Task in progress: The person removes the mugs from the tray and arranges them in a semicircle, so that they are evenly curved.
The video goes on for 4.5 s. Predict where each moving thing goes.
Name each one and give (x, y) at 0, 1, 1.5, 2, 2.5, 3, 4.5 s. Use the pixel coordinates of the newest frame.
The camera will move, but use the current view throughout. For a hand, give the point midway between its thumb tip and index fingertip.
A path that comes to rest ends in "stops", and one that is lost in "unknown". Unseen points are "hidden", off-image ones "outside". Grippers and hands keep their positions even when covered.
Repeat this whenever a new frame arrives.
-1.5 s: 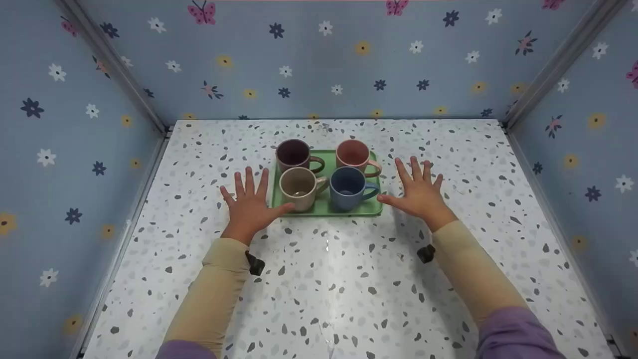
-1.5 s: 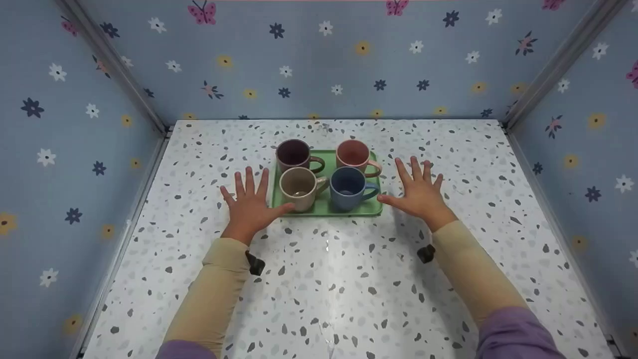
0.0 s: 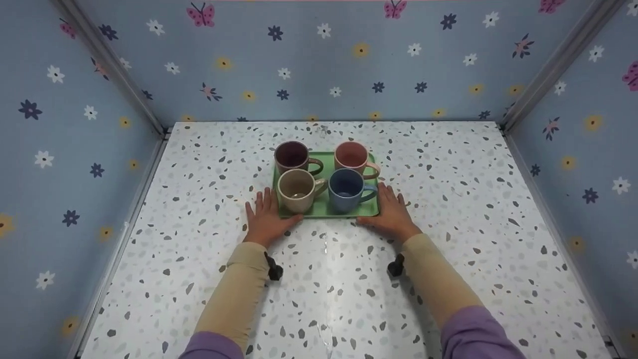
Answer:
pink mug: (351, 159) (351, 159) (351, 159) (351, 159) (346, 160) (346, 159) (375, 152)
right hand: (361, 195) (357, 197) (365, 185) (365, 164) (355, 161) (356, 160) (386, 146)

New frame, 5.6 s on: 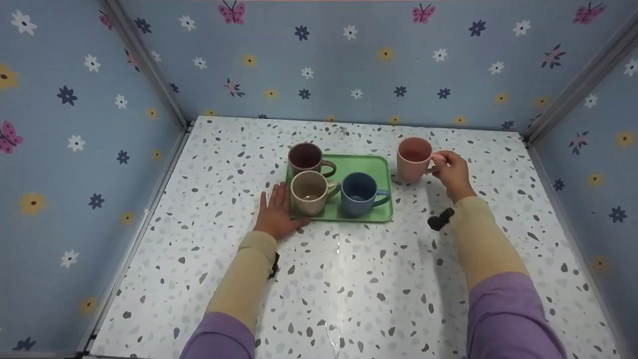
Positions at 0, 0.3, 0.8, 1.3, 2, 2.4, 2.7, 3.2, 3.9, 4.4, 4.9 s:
right hand: (425, 151) (426, 151) (428, 153) (433, 152) (437, 150) (437, 150) (441, 146) (433, 137) (404, 156) (377, 181) (371, 186)

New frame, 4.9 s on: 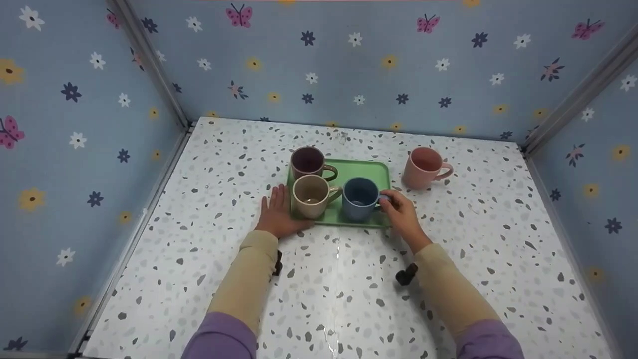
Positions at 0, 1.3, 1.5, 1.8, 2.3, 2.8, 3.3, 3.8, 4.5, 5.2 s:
blue mug: (360, 198) (367, 197) (374, 194) (384, 190) (399, 189) (411, 193) (419, 195) (427, 195) (440, 194) (449, 190)
right hand: (372, 192) (380, 189) (386, 186) (396, 183) (411, 183) (423, 186) (431, 190) (439, 190) (452, 189) (461, 185)

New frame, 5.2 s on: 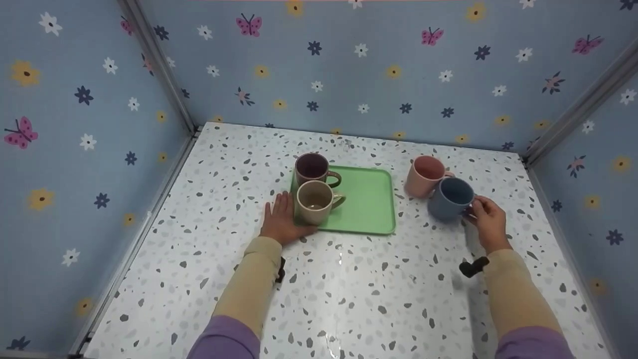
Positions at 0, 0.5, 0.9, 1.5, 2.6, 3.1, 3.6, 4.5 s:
right hand: (463, 194) (465, 192) (467, 190) (469, 188) (432, 165) (395, 170) (366, 178) (330, 191)

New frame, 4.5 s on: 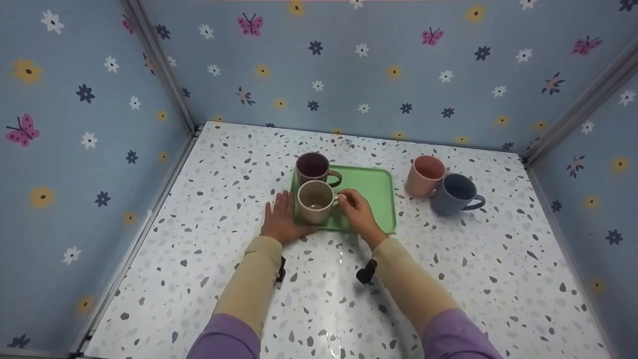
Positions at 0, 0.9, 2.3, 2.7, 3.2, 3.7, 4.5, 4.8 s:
beige mug: (316, 201) (319, 202) (363, 199) (381, 200) (399, 201) (412, 203) (426, 210) (431, 213)
right hand: (331, 191) (330, 194) (375, 192) (393, 194) (411, 196) (424, 200) (438, 207) (442, 209)

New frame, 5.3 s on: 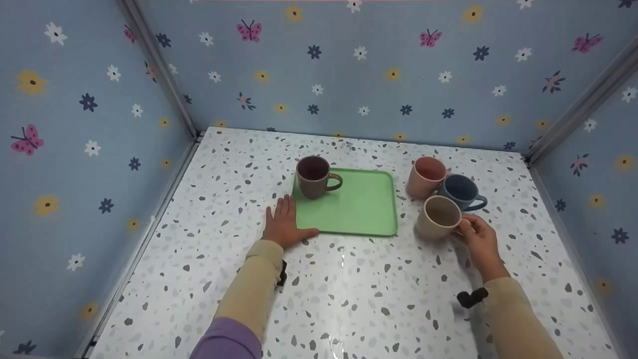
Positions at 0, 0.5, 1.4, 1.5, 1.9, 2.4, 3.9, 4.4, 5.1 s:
beige mug: (439, 217) (448, 223) (462, 225) stops
right hand: (450, 213) (460, 217) (472, 220) (473, 220) (473, 219) (483, 213) (405, 163) (371, 165) (337, 170)

